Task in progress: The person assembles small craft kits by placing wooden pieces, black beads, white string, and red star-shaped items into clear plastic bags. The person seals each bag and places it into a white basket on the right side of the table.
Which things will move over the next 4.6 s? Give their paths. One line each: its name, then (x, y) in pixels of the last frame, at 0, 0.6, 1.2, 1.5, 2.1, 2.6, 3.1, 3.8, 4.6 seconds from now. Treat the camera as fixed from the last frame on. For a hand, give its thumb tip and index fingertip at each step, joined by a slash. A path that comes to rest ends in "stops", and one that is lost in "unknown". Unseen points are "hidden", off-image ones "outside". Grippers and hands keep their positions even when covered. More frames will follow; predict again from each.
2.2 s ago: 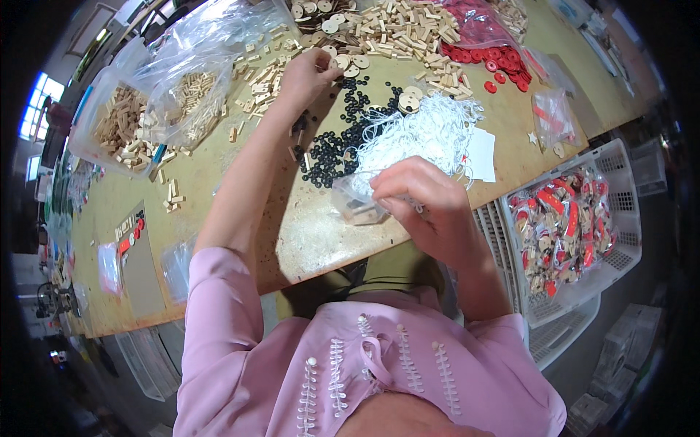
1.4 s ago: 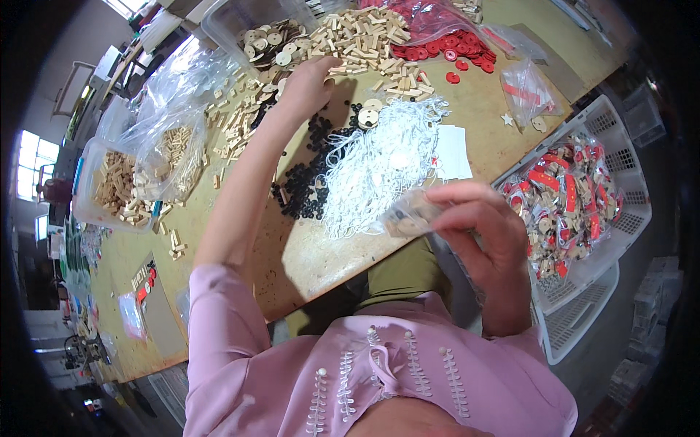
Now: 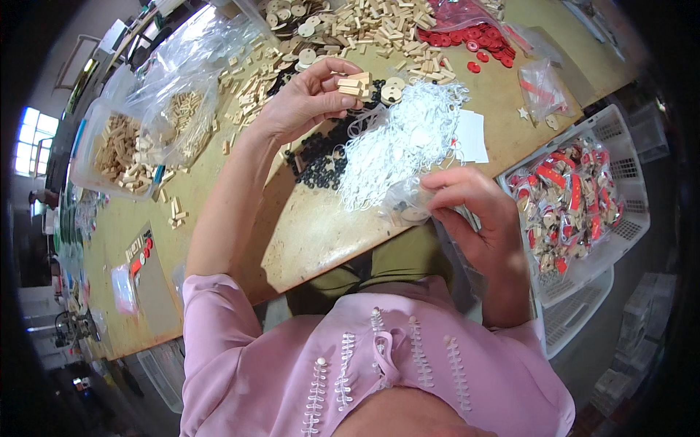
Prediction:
clear zip bag of kit parts: (406, 203) (342, 218) (335, 213) (367, 223) (429, 167) (388, 192) (323, 164) (330, 155) (299, 168)
bunch of wooden sticks: (354, 85) (325, 187) (344, 214) hidden hidden hidden hidden hidden hidden
pair of red discs: (478, 62) (478, 62) (478, 62) (478, 62) (478, 62) (478, 62) (478, 62) (442, 60) (289, 177)
left hand: (351, 101)/(358, 74) (318, 207)/(333, 173) (315, 163)/(319, 145) (364, 77)/(363, 72) (424, 109)/(425, 100) (370, 186)/(365, 174) (309, 180)/(301, 183) (326, 173)/(318, 169) (293, 164)/(287, 160)
right hand: (437, 207)/(439, 201) (356, 215)/(351, 212) (362, 226)/(358, 221) (387, 225)/(385, 219) (449, 182)/(450, 175) (410, 194)/(405, 188) (472, 68)/(477, 61) (447, 66)/(440, 54) (452, 107)/(447, 98)

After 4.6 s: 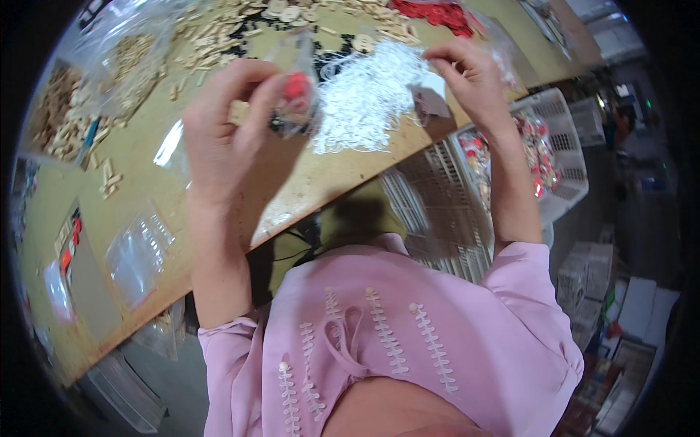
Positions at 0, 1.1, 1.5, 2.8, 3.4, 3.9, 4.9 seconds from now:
clear zip bag of kit parts: (291, 90) (312, 109) (304, 125) (311, 147) (370, 199) (366, 199) (339, 182)
pair of red discs: (294, 87) (316, 110) (310, 129) hidden hidden hidden hidden
red flag strip with yellow stars: (431, 98) (445, 64) (352, 49) (315, 147) (378, 197) (377, 194) (340, 185)
white string: hidden hidden hidden hidden (324, 128) (273, 155) (221, 164)
left hand: (284, 85)/(278, 79) (305, 104)/(303, 101) (305, 119)/(301, 114) (309, 120)/(307, 115) (325, 130)/(315, 126) (239, 161)/(237, 157) (186, 161)/(187, 152)
right hand: (430, 63)/(426, 55) (478, 59)/(471, 49) (409, 11)/outside (335, 127)/(335, 125) (407, 206)/(396, 199) (399, 206)/(393, 197) (369, 189)/(359, 185)

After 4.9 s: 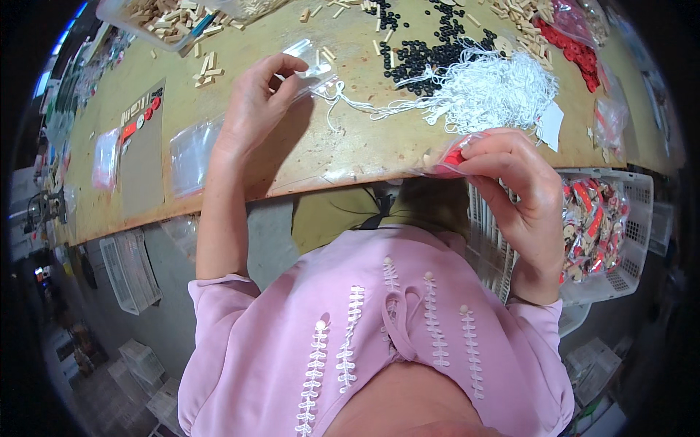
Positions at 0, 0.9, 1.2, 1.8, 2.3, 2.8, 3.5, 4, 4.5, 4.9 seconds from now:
clear zip bag of kit parts: (451, 157) (385, 129) (377, 138) (387, 120) (390, 126) (394, 126) (393, 138) (388, 142) (407, 178) (419, 186)
pair of red discs: hidden hidden hidden hidden hidden hidden (402, 148) (397, 152) (416, 183) hidden
red flag strip with yellow stars: (451, 161) hidden hidden hidden (392, 136) (390, 139) (388, 145) (382, 143) (393, 179) (413, 192)
white string: (331, 96) (385, 128) (369, 148) (381, 122) (387, 116) hidden hidden hidden hidden hidden
left hand: (298, 80)/(300, 73) (371, 134)/(377, 117) (379, 165)/(369, 134) (364, 148)/(358, 109) (378, 128)/(375, 117) (391, 150)/(391, 135) (374, 130)/(375, 130) (377, 125)/(370, 119) (366, 174)/(368, 169) (375, 184)/(378, 178)
right hand: (474, 178)/(470, 168) (402, 143)/(390, 132) (391, 157)/(383, 149) (406, 137)/(398, 128) (410, 128)/(409, 120) (410, 131)/(405, 126) (416, 128)/(412, 112) (422, 122)/(413, 115) (438, 160)/(428, 157) (452, 180)/(443, 181)

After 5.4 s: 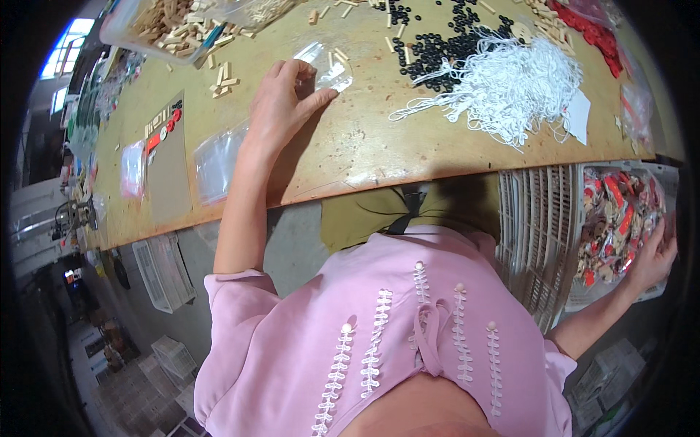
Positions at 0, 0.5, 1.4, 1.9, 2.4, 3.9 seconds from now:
clear zip bag with red seal line: (325, 69) (347, 98) (381, 139) (390, 149) (406, 175) (297, 84)
left hand: (326, 85)/(310, 75) (323, 101)/(321, 100) (361, 141)/(360, 137) (378, 181)/(369, 177) (343, 67)/(349, 62) (218, 69)/(219, 57)
right hand: (662, 221)/(669, 212) (401, 122)/(389, 126) (381, 149)/(390, 165) (414, 180)/(401, 170) (447, 193)/(431, 182) (323, 74)/(316, 71)

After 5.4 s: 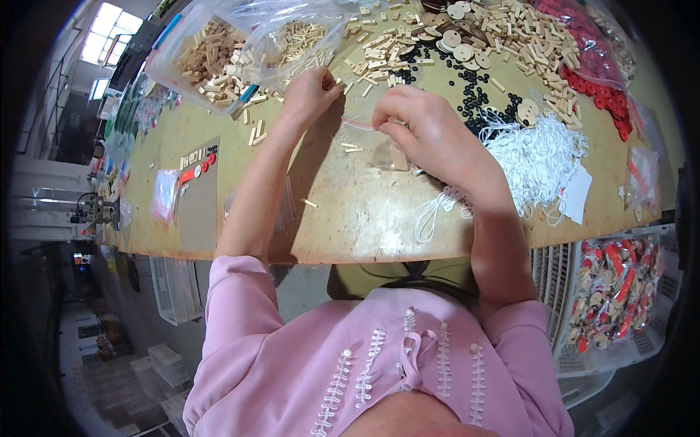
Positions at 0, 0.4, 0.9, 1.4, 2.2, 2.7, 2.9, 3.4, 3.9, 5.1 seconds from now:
clear zip bag with red seal line: (380, 144) (367, 146) (371, 172) (384, 147) (382, 151) (368, 156) (369, 153) (399, 277) (417, 255) (420, 255)
flat wooden pieces: (389, 160) (375, 154) (374, 178) (395, 162) (391, 165) (373, 166) (374, 161) (407, 286) (418, 268) (417, 269)
short wooden dowels: (337, 83) (357, 94) hidden hidden hidden hidden hidden hidden hidden hidden
thin wooden pegs: hidden hidden (355, 80) (373, 86) (361, 103) (369, 117) hidden hidden hidden hidden
handful of black beads: hidden hidden hidden hidden hidden hidden hidden hidden (465, 122) (427, 128)
left hand: (340, 89)/(329, 85) (356, 107)/(354, 96) (351, 85)/(348, 78) (369, 88)/(363, 83) (361, 103)/(355, 102) (361, 112)/(363, 106) (315, 89)/(323, 89) (406, 139)/(410, 117) (470, 137)/(473, 112) (411, 111)/(446, 109)
right hand: (387, 124)/(382, 118) (378, 129)/(378, 121) (374, 161)/(371, 156) (399, 125)/(395, 120) (391, 125)/(386, 123) (385, 139)/(383, 137) (381, 131)/(382, 131) (422, 262)/(415, 260) (438, 233)/(432, 230) (441, 234)/(437, 231)

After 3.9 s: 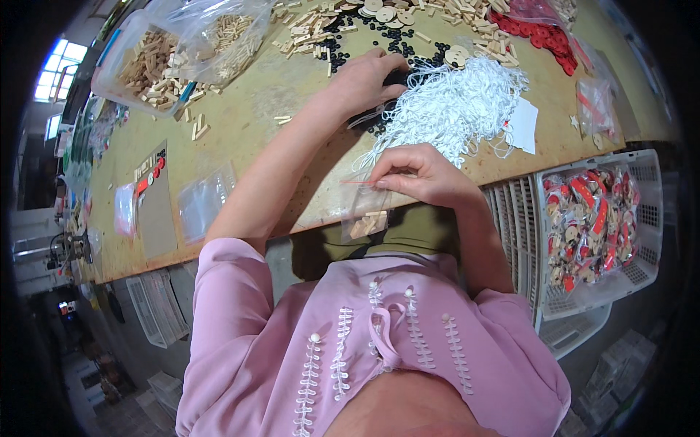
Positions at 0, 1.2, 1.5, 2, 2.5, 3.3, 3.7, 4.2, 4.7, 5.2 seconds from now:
handful of black beads: (396, 79) (356, 88) stops
left hand: (403, 91)/(403, 68) (338, 75)/(372, 67) (343, 81)/(374, 68) (347, 77)/(373, 71) stops

